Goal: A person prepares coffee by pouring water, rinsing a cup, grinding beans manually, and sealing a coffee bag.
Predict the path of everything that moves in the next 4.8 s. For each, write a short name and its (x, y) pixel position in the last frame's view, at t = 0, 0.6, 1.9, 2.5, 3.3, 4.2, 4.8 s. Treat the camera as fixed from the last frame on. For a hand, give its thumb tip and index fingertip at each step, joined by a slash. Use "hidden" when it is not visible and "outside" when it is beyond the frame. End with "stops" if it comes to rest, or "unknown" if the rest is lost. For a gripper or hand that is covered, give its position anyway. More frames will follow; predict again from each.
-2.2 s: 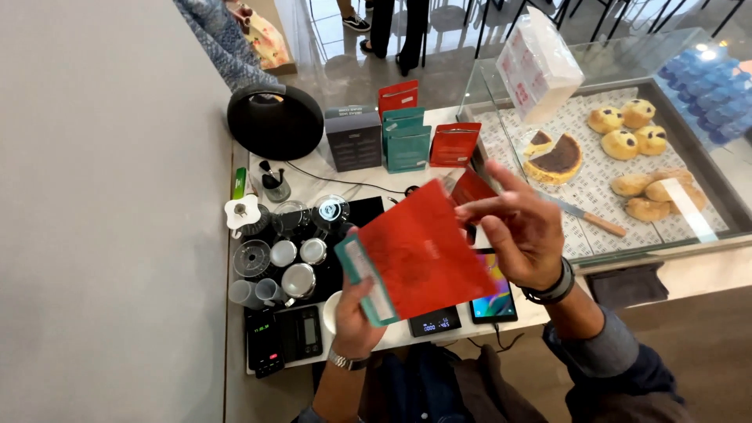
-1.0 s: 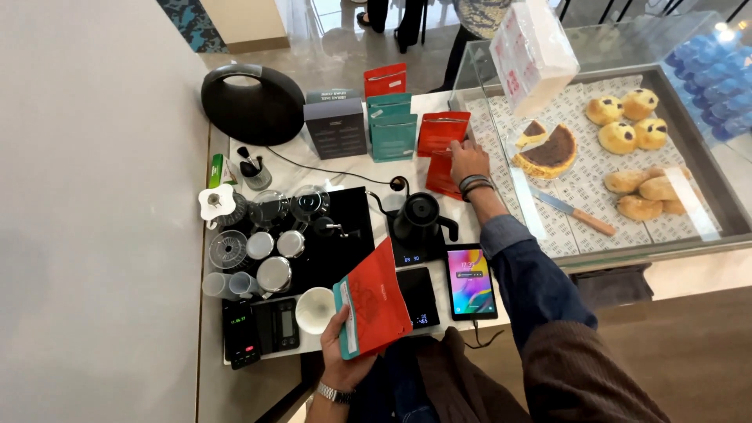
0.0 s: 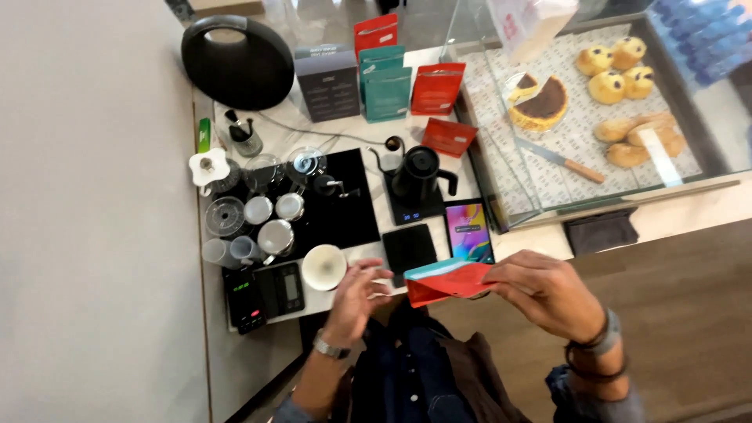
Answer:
red coffee bag with teal base: (449, 282) (392, 235) (345, 198) (350, 204) stops
black manual coffee grinder: (325, 187) (319, 186) (333, 263) (505, 291) (608, 369) (579, 366) (496, 338)
black grinder catch cup: hidden hidden hidden hidden (612, 388) (570, 394) (517, 345)
left hand: (371, 269)/(379, 262) (331, 196)/(323, 176) (360, 272)/(331, 231) (544, 326)/(540, 277) (657, 388)/(651, 357) (605, 360)/(579, 317) (491, 312)/(465, 299)
right hand: (492, 286)/(482, 281) (440, 228)/(435, 225) (363, 211)/(355, 210) (494, 280)/(478, 289) (583, 337)/(575, 361) (575, 388)/(548, 358) (498, 355)/(512, 318)

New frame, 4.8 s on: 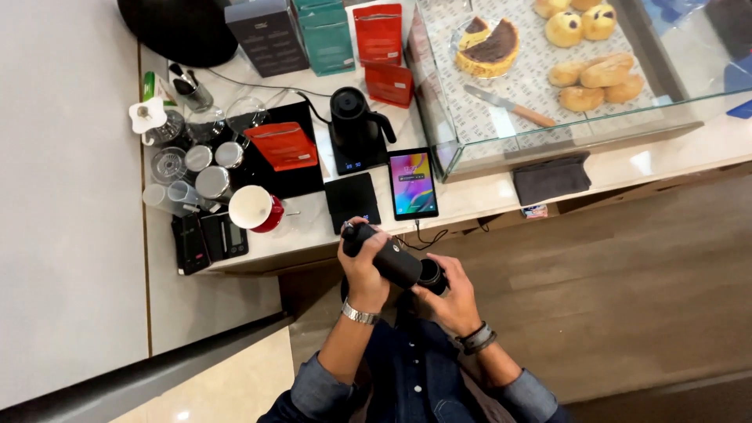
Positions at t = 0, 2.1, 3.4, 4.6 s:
black manual coffee grinder: (384, 255) (421, 265) (483, 309) (498, 312)
black grinder catch cup: (431, 276) (352, 195) stops
left hand: (386, 234)/(366, 223) (422, 258)/(472, 242) (508, 311)/(527, 287) (533, 347)/(533, 309)
right hand: (413, 286)/(430, 251) (416, 291)/(411, 314) (483, 325)/(471, 341) (517, 297)/(495, 305)

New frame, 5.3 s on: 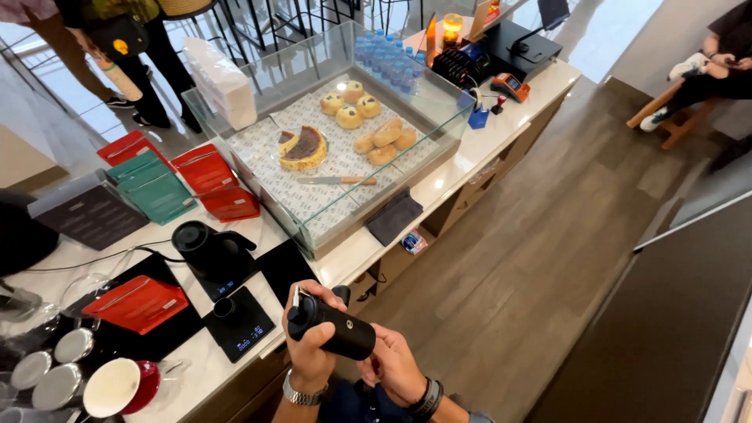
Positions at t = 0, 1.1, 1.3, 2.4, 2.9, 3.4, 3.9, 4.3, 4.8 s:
black manual coffee grinder: (335, 328) (334, 329) (336, 324) (340, 326) (340, 327) (324, 325) (318, 328) (330, 321) (340, 316)
left hand: (333, 330)/(325, 298) (313, 324)/(332, 292) (316, 319)/(335, 289) (322, 322)/(338, 289) (321, 324)/(337, 292) (303, 324)/(315, 292) (295, 329)/(307, 296) (311, 320)/(322, 290) (322, 312)/(332, 284)
right hand: (363, 331)/(351, 344) (366, 354)/(357, 365) (369, 350)/(362, 365) (368, 350)/(354, 359) (366, 350)/(355, 362) (354, 347)/(353, 365) (351, 349)/(352, 367) (360, 343)/(360, 362) (371, 337)/(364, 352)

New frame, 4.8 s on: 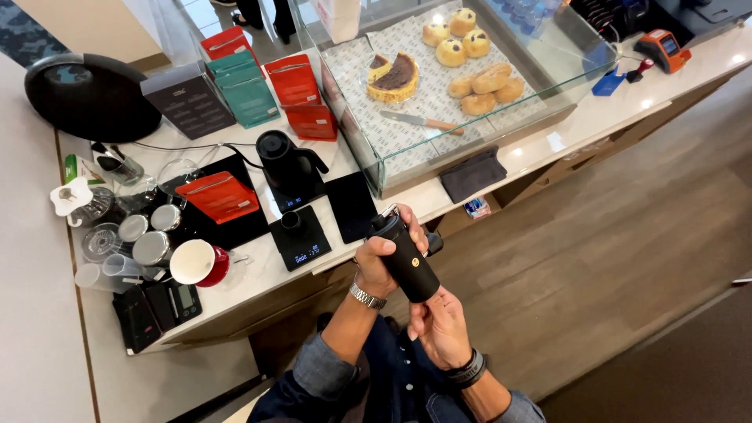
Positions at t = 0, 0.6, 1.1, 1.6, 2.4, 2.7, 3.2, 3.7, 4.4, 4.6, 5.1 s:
black manual coffee grinder: (405, 257) (390, 248) (399, 249) (403, 248) (403, 253) (402, 251) (403, 251) (403, 251) (403, 249) (399, 248) (406, 248)
left hand: (393, 249)/(408, 224) (378, 239)/(388, 217) (388, 237)/(396, 216) (392, 236)/(401, 215) (386, 240)/(396, 220) (388, 238)/(397, 217) (389, 236)/(398, 217) (388, 235)/(397, 217) (384, 230)/(395, 217) (382, 229)/(392, 215) (389, 228)/(400, 217)
right hand: (428, 286)/(417, 297) (416, 278)/(400, 282) (422, 278)/(407, 274) (422, 277)/(410, 266) (424, 280)/(413, 288) (422, 279)/(415, 286) (425, 278)/(419, 288) (424, 279)/(423, 290) (423, 279)/(433, 292) stops

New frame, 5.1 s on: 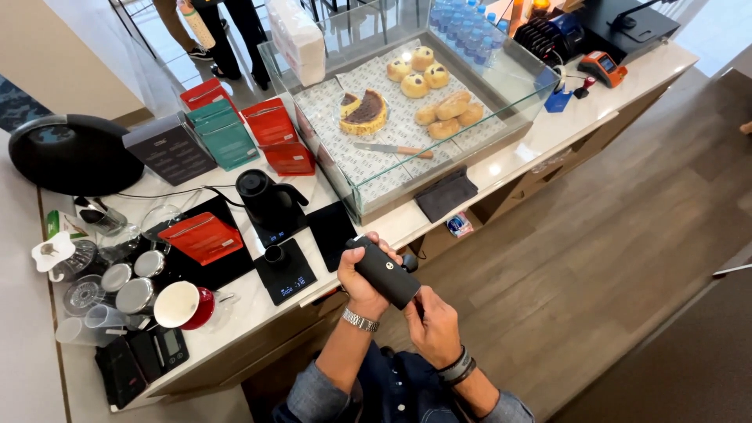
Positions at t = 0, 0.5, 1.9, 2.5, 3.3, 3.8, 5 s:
black manual coffee grinder: (383, 271) (374, 273) (358, 271) (344, 281) (251, 308) (243, 305) (226, 295)
left hand: (365, 253)/(375, 242) (355, 256)/(365, 246) (338, 246)/(347, 246) (320, 259)/(330, 263) (269, 306)/(248, 290) (257, 308)/(240, 283) (199, 229)/(201, 221)
right hand: (409, 301)/(414, 306) (399, 302)/(401, 296) (380, 294)/(388, 293) (366, 298)/(373, 293) (294, 326)/(299, 319) (325, 312)/(330, 306) (295, 314)/(296, 312)

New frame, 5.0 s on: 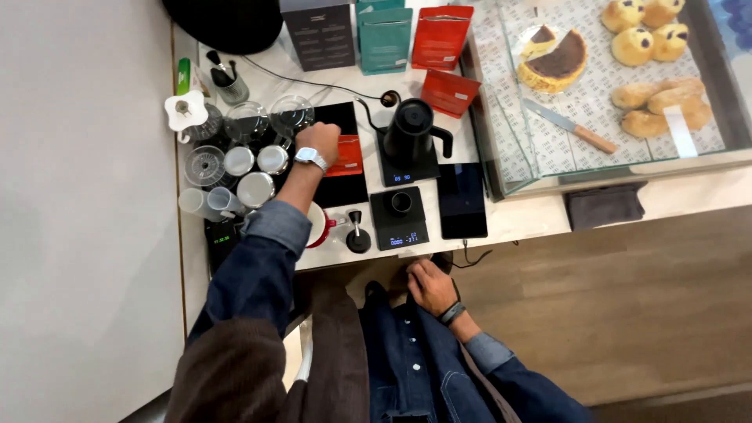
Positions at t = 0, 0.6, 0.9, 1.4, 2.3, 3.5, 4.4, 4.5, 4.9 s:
red coffee bag with teal base: (342, 154) (429, 257) (418, 283) (425, 272) (450, 263) (452, 273) (445, 281) (445, 282) (453, 284)
left hand: (332, 142)/(336, 134) (412, 254)/(405, 258) (419, 293)/(412, 294) (418, 288)/(418, 284) (421, 282)/(429, 277) (437, 278)/(440, 254) (417, 275)/(428, 266) (415, 275)/(424, 264) (429, 272)/(426, 283)
right hand: (406, 275)/(406, 273) (416, 269)/(414, 251) (430, 298)/(422, 287) (440, 308)/(421, 292) (448, 311)/(449, 307) (431, 299)/(455, 254) (445, 298)/(441, 258) (447, 299)/(440, 260) (462, 303)/(449, 260)

